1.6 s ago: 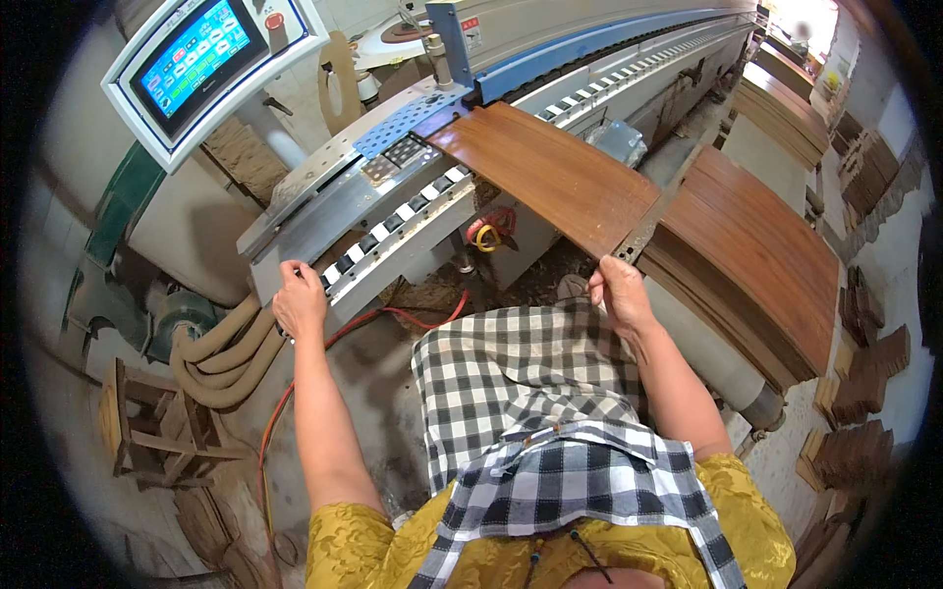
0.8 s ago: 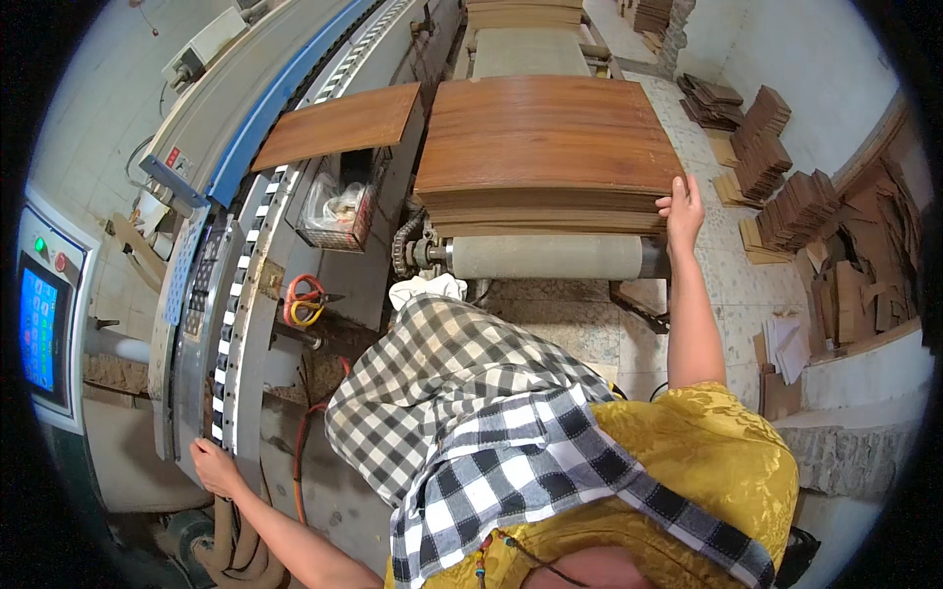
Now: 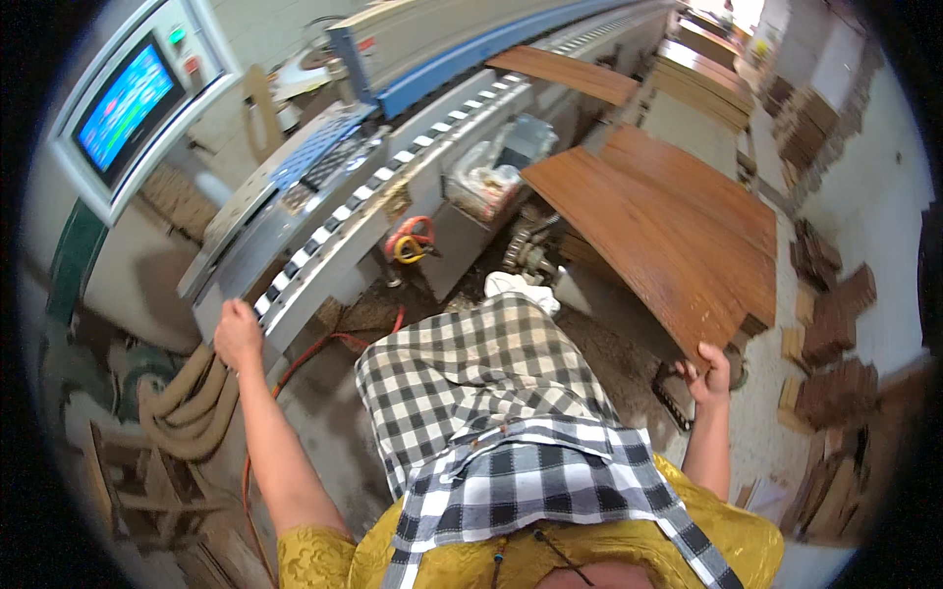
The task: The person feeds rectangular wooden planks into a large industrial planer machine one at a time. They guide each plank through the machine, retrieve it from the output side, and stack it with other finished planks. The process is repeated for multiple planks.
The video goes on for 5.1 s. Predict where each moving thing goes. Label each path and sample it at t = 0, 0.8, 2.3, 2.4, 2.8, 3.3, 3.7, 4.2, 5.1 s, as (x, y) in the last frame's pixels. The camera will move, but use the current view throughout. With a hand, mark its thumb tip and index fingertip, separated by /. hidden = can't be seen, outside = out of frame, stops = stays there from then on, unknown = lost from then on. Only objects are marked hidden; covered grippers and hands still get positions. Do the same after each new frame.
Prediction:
brown wooden plank: (645, 243) (329, 264) (549, 88) stops
brown wooden plank: hidden (680, 235) (680, 235) (680, 235) (677, 239) (665, 245) (552, 224) (343, 270) (350, 244)
right hand: (705, 344)/(695, 335) (455, 335)/(447, 336) (608, 244)/(600, 240) (627, 252)/(625, 242) (770, 311)/(774, 312) (732, 331)/(727, 324) (670, 322)/(658, 312) (468, 354)/(453, 322) (459, 333)/(451, 331)

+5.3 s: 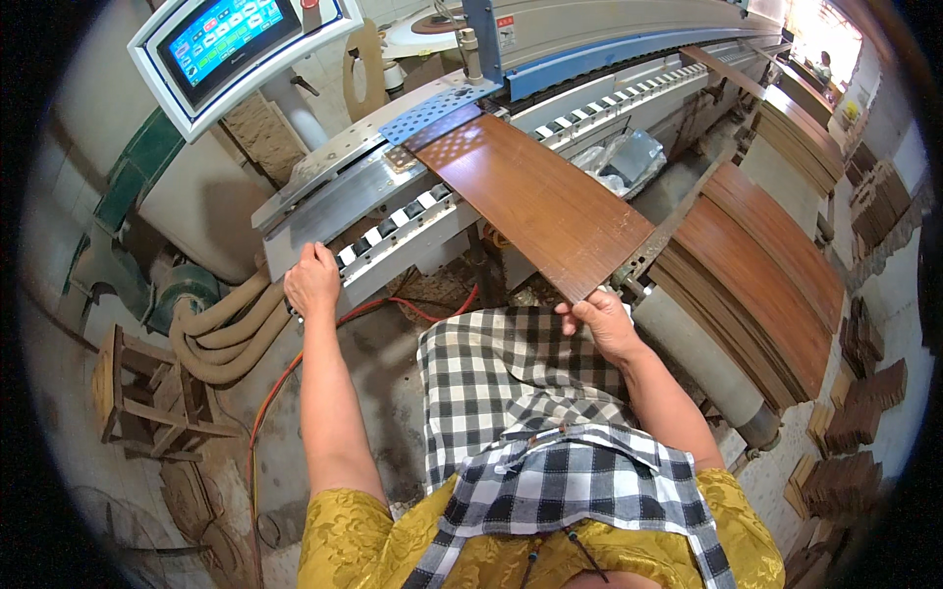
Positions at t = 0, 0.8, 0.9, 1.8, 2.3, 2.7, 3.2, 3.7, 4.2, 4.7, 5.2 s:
brown wooden plank: (530, 200) (703, 99) (703, 99) (703, 99) (703, 99) (703, 99) (703, 99) (703, 99) (703, 99) (703, 99) hidden
brown wooden plank: (763, 281) (763, 281) (763, 281) (743, 290) (599, 236) (471, 247) (456, 247) (508, 210) (585, 169) (704, 82) (704, 82)
right hand: (571, 306)/(560, 310) (733, 305)/(740, 291) (779, 346)/(794, 342) (766, 399)/(762, 394) (692, 341)/(675, 337) (542, 365)/(519, 348) (510, 367)/(498, 356) (556, 318)/(541, 330) (633, 254)/(615, 282) (797, 362)/(811, 366) (811, 385)/(809, 385)

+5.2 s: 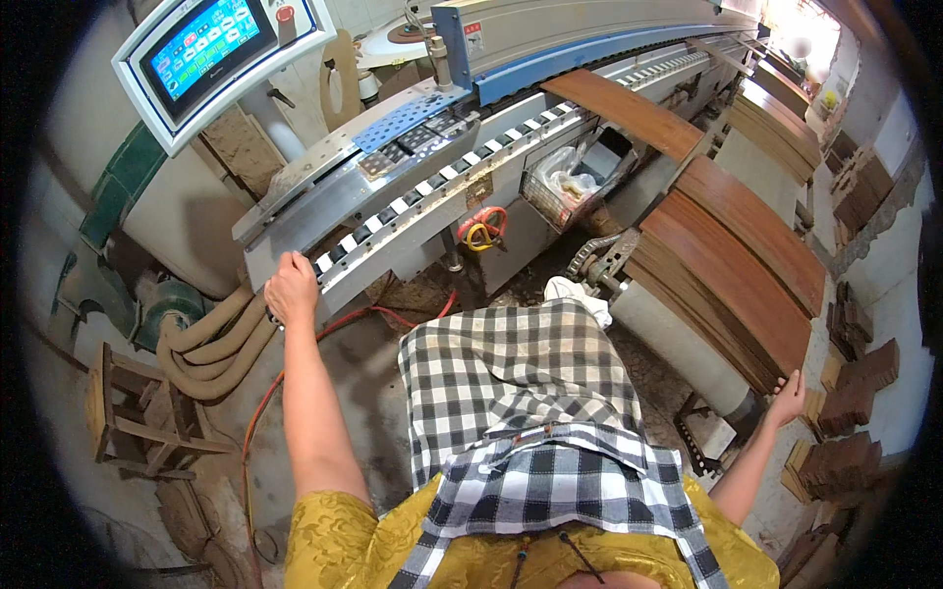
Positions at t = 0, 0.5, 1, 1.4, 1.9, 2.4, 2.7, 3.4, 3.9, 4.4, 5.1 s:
brown wooden plank: (732, 280) (705, 293) (531, 236) (435, 248) (437, 238) (491, 192) (540, 167) (659, 79) stops
brown wooden plank: hidden hidden (738, 277) (738, 277) (738, 277) (738, 277) (738, 277) (736, 277) (729, 279) (716, 274) (578, 232)
right hand: (799, 371)/(797, 372) (751, 385)/(750, 376) (644, 321)/(631, 309) (507, 367)/(489, 335) (495, 355)/(485, 343) (564, 289)/(554, 311) (610, 248)/(596, 268) (799, 361)/(805, 365) (793, 378)/(790, 378) (765, 367)/(759, 366) (677, 337)/(667, 321)

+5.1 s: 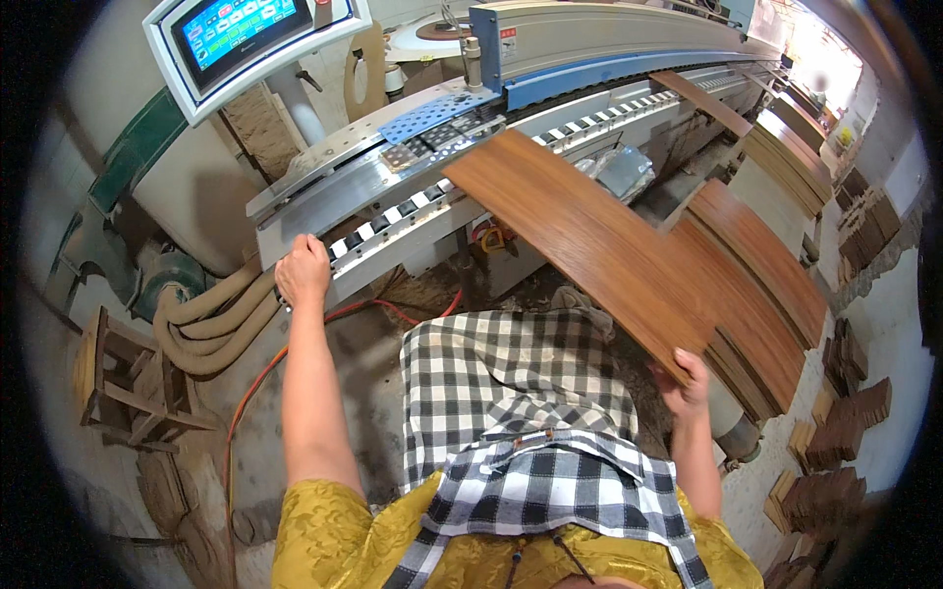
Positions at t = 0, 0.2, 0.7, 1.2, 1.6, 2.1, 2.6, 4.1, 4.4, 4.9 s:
brown wooden plank: (592, 243) (519, 234) (449, 229) (501, 208) (568, 179) (700, 91) stops
brown wooden plank: (751, 306) (751, 306) (751, 306) (751, 306) (751, 306) (751, 306) (731, 309) (470, 240) (473, 238) (526, 205)
right hand: (679, 354)/(670, 339) (600, 327)/(589, 311) (503, 359)/(488, 328) (541, 320)/(533, 314) (614, 266)/(599, 291) (769, 377)/(774, 374) (788, 404)/(786, 404) (508, 361)/(494, 333) (504, 354)/(497, 328) (567, 299)/(557, 310)

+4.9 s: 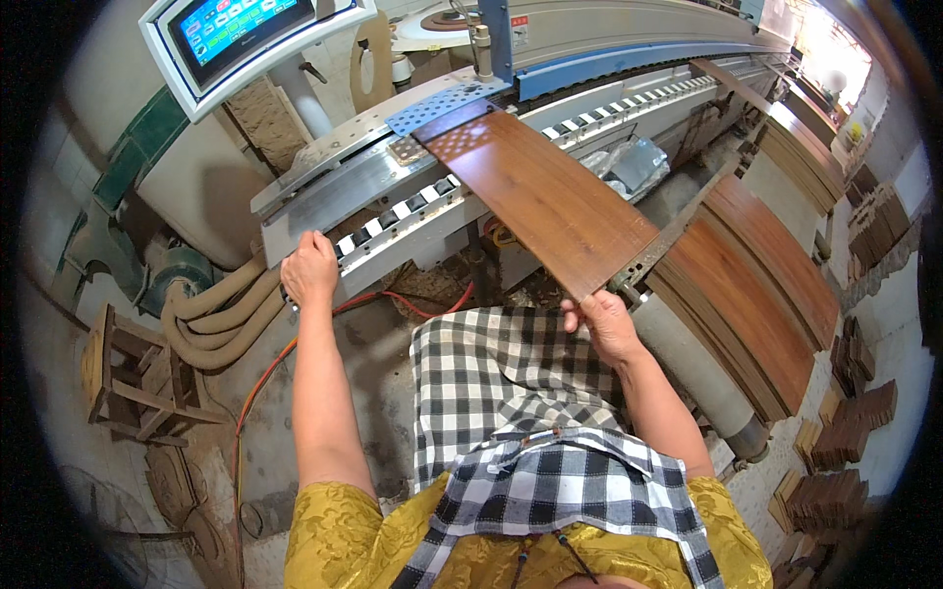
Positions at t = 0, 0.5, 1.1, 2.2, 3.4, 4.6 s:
brown wooden plank: (539, 199) (747, 85) stops
brown wooden plank: (747, 306) (747, 306) (744, 305) (577, 241) (525, 211) (750, 87)
right hand: (580, 297)/(570, 308) (681, 279)/(668, 280) (794, 398)/(796, 401) (667, 337)/(657, 319) (562, 311)/(551, 324) (793, 397)/(796, 403)

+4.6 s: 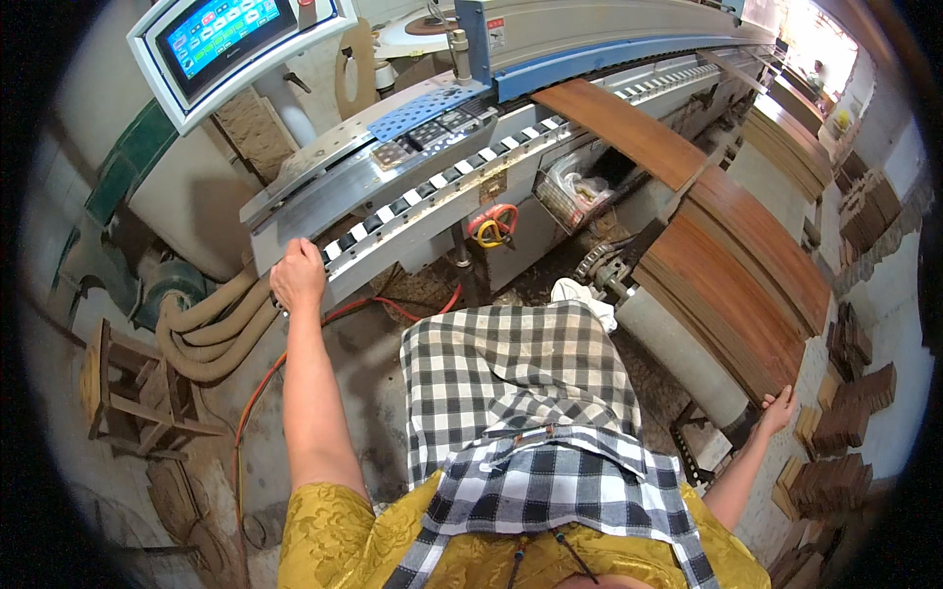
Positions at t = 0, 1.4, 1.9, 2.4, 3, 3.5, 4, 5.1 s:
brown wooden plank: (732, 299) (506, 229) (469, 232) (499, 213) (561, 171) (609, 139) stops
brown wooden plank: hidden (730, 301) (730, 301) (730, 301) (730, 301) (730, 301) (728, 306) (532, 231)
right hand: (789, 384)/(793, 390) (574, 328)/(560, 317) (500, 352)/(489, 336) (536, 318)/(526, 320) (612, 254)/(598, 282) (770, 363)/(782, 361) (782, 395)/(782, 393) (627, 314)/(616, 302)

